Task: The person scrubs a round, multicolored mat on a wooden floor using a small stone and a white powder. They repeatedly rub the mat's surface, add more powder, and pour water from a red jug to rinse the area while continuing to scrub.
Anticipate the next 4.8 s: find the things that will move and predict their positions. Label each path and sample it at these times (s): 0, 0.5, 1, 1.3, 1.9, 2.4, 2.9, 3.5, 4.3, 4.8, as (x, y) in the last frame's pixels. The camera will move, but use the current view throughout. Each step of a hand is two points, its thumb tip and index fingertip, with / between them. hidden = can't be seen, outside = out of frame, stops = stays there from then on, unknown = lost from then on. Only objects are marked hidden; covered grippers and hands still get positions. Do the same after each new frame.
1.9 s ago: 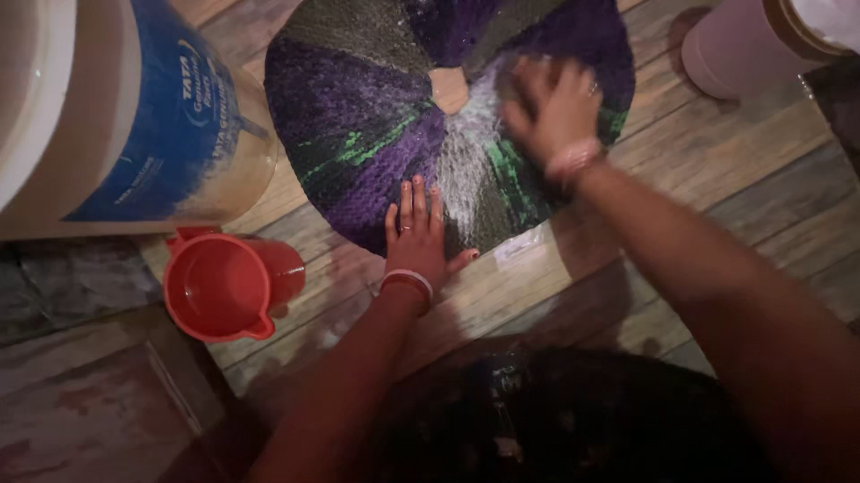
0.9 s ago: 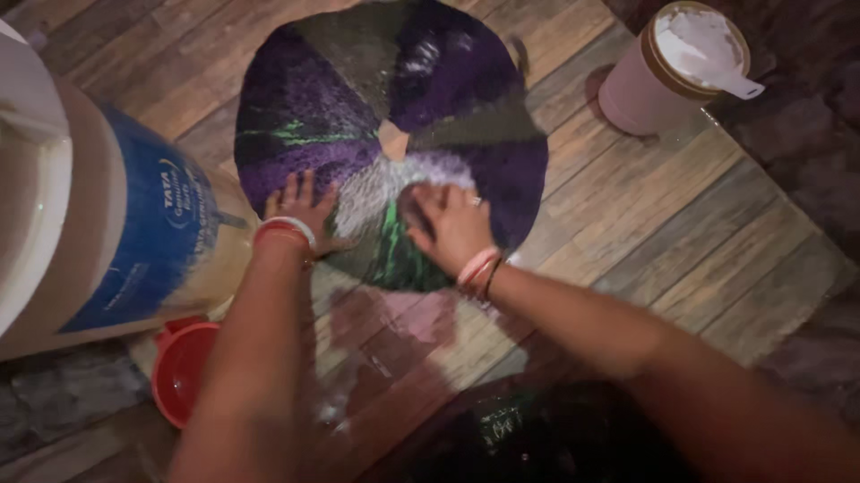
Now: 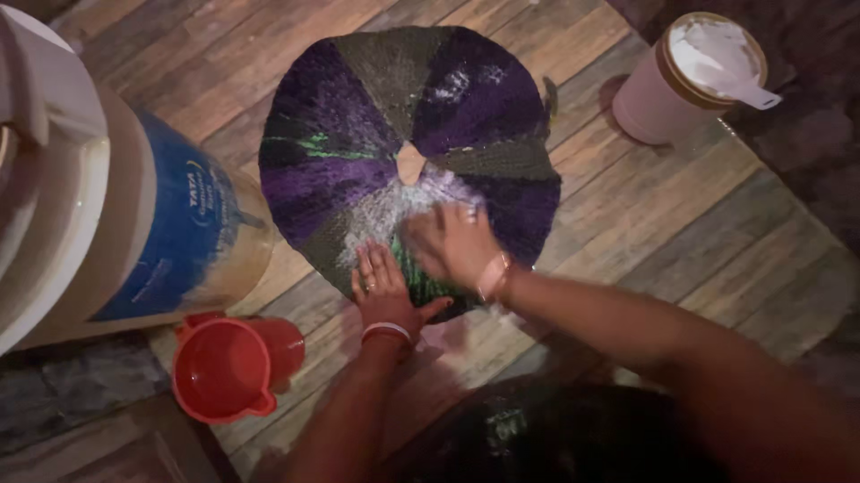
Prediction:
small oval scrubbing stone: (427, 239) (420, 238) (394, 201) (406, 200) (407, 223) (361, 197) (373, 189) (448, 238) (365, 171) (380, 183)
left hand: (448, 304)/(379, 243) (444, 306)/(377, 242) (438, 299)/(383, 245) (419, 200)/(378, 177) (417, 254)/(427, 210) (384, 209)/(368, 172) (398, 214)/(392, 175) (447, 261)/(460, 224) (398, 200)/(391, 165) (400, 207)/(394, 169)
right hand: (425, 255)/(422, 212) (413, 256)/(402, 218) (384, 221)/(402, 175) (436, 290)/(455, 223) (437, 292)/(460, 225) (438, 292)/(459, 228) (440, 292)/(462, 229) (442, 301)/(461, 240) (439, 288)/(454, 227) (440, 272)/(469, 204)

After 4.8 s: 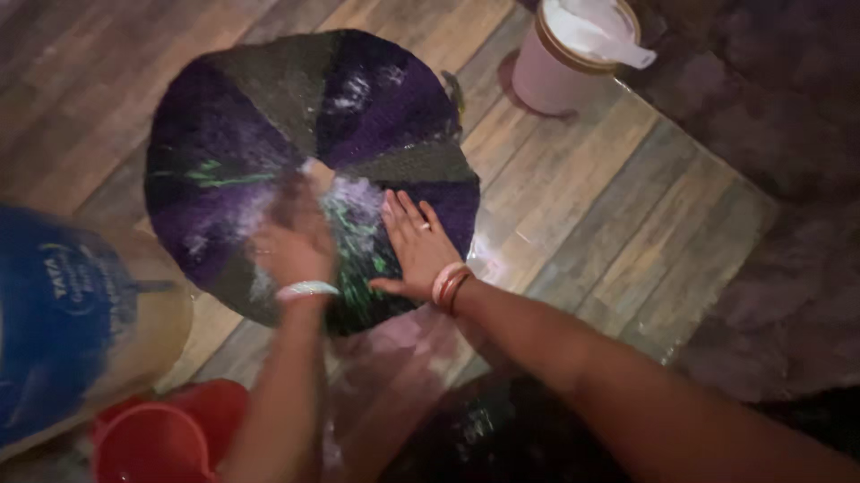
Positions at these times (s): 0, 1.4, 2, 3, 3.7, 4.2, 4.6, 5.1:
round multicolored knitted mat: (317, 177) (307, 166) (306, 165) (305, 166) (304, 163) (312, 125) (343, 172) (330, 169)
small oval scrubbing stone: (292, 208) (345, 252) (246, 186) (338, 255) (280, 243) (275, 189) (333, 238) (314, 207)
left hand: (320, 227)/(303, 191) (366, 277)/(369, 243) (277, 204)/(263, 171) (342, 266)/(341, 228) (310, 272)/(303, 234) (304, 215)/(297, 175) (350, 275)/(358, 241) (332, 226)/(331, 191)
right hand: (372, 285)/(387, 210) (371, 309)/(377, 229) (368, 314)/(380, 229) (365, 309)/(374, 237) (365, 310)/(370, 235) (367, 273)/(383, 204) (383, 278)/(389, 214) (410, 285)/(406, 195)

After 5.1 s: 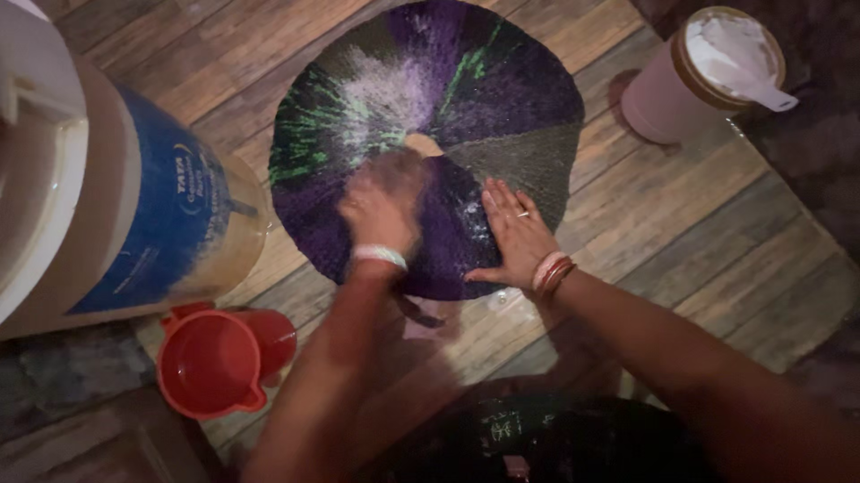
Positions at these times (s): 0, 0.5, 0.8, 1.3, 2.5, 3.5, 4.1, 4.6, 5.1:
round multicolored knitted mat: (423, 146) (404, 127) (409, 133) (420, 159) (411, 155) (451, 186) (446, 190) (451, 189) (456, 182)
small oval scrubbing stone: (398, 178) (425, 179) (462, 222) (458, 227) (385, 201) (403, 187) (300, 177) (407, 187) (404, 202)
left hand: (409, 201)/(417, 167) (437, 213)/(446, 179) (478, 260)/(487, 227) (483, 257)/(476, 218) (415, 221)/(410, 184) (416, 218)/(422, 179) (329, 188)/(305, 160) (431, 207)/(426, 171) (430, 227)/(425, 189)
right hand: (468, 277)/(488, 189) (428, 290)/(461, 202) (466, 259)/(491, 190) (456, 302)/(471, 239) (417, 284)/(468, 208) (456, 309)/(481, 251) (429, 300)/(448, 215) (441, 289)/(463, 213) (445, 275)/(474, 195)

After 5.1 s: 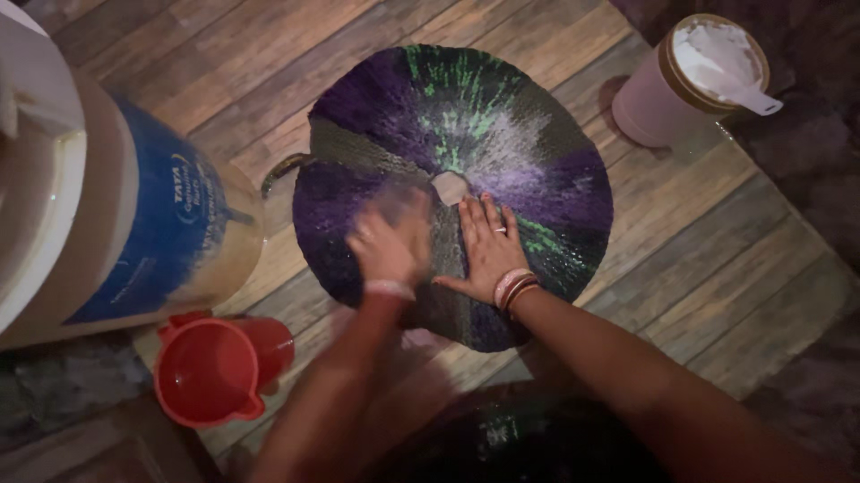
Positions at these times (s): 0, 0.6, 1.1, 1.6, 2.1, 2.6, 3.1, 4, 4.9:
round multicolored knitted mat: (450, 189) (445, 199) (457, 234) (450, 228) (452, 222) (454, 230) (469, 224) (450, 204) (445, 197)
small oval scrubbing stone: (399, 209) (355, 151) (410, 236) (370, 185) (386, 178) (370, 201) (409, 250) (416, 264) (450, 199)
left hand: (425, 233)/(420, 196) (384, 176)/(374, 139) (421, 266)/(431, 234) (400, 202)/(389, 169) (417, 192)/(362, 164) (454, 280)/(409, 239) (482, 345)/(466, 295) (420, 307)/(360, 248) (400, 267)/(345, 214)
right hand: (441, 281)/(468, 201) (403, 300)/(434, 233) (423, 292)/(441, 227) (420, 287)/(433, 226) (425, 282)/(450, 221) (367, 237)/(371, 185) (420, 289)/(394, 249) (422, 286)/(400, 239) (451, 221)/(451, 169)

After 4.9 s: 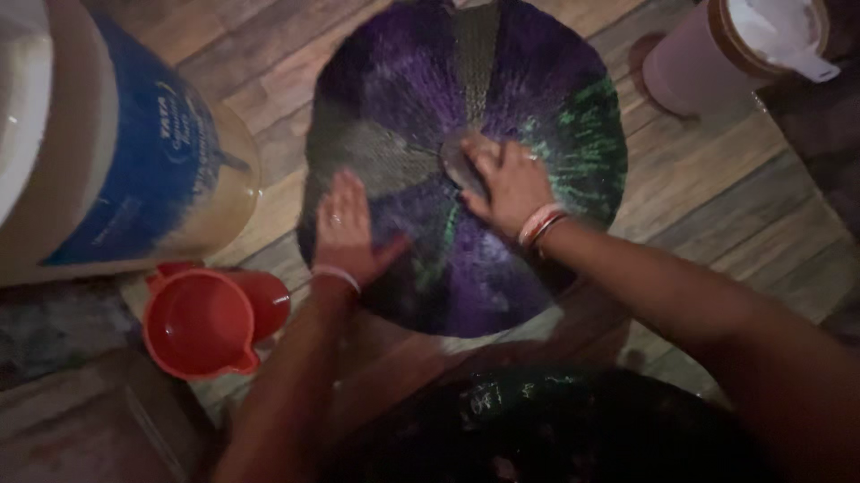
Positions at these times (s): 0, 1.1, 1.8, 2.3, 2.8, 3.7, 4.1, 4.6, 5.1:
round multicolored knitted mat: (461, 164) (434, 202) (427, 204) (430, 207) (435, 208) (438, 213) (442, 211) (444, 207) (430, 189)
small oval scrubbing stone: (466, 166) (517, 139) (470, 238) (477, 263) (471, 262) (526, 88) (525, 91) (501, 113) (522, 109)
left hand: (408, 235)/(353, 176) (462, 275)/(442, 219) (456, 285)/(439, 223) (457, 285)/(440, 225) (460, 285)/(442, 224) (462, 289)/(447, 232) (463, 291)/(451, 233) (464, 290)/(452, 233) (406, 194)/(363, 145)
right hand: (466, 190)/(469, 133) (503, 167)/(504, 123) (475, 266)/(452, 230) (486, 285)/(463, 247) (479, 297)/(454, 258) (504, 106)/(524, 65) (508, 119)/(518, 73) (487, 144)/(502, 103) (505, 142)/(517, 89)

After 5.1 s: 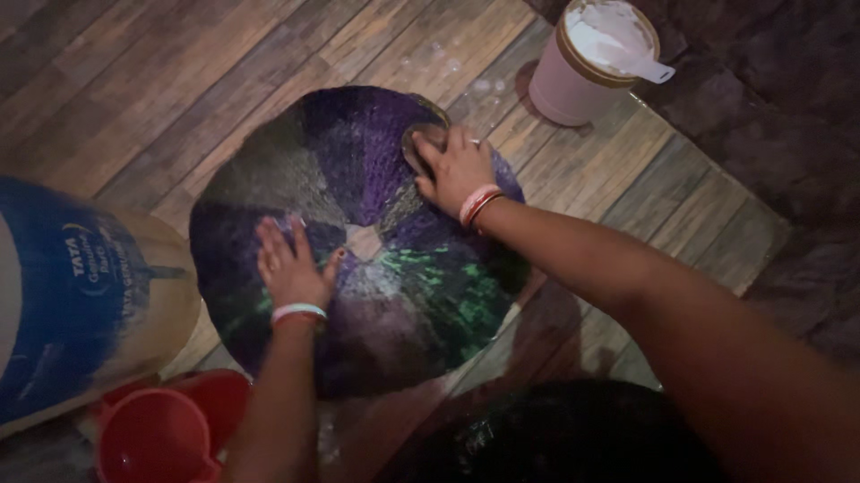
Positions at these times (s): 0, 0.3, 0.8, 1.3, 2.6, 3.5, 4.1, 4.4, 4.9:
round multicolored knitted mat: (363, 241) (355, 241) (364, 260) (358, 266) (366, 271) (364, 275) (340, 208) (335, 235) (349, 264)
small oval scrubbing stone: (426, 150) (441, 197) (443, 261) (435, 239) (394, 225) (394, 181) (423, 164) (412, 230) (452, 185)
left hand: (342, 251)/(289, 216) (328, 229)/(298, 182) (445, 305)/(400, 245) (446, 306)/(400, 248) (443, 307)/(407, 260) (434, 304)/(397, 260) (300, 197)/(256, 165) (404, 267)/(370, 226) (442, 324)/(385, 271)
right hand: (419, 182)/(416, 134) (432, 228)/(432, 178) (453, 300)/(425, 262) (441, 273)/(416, 237) (400, 246)/(379, 217) (412, 212)/(383, 176) (422, 194)/(409, 149) (414, 265)/(397, 219) (448, 216)/(431, 174)

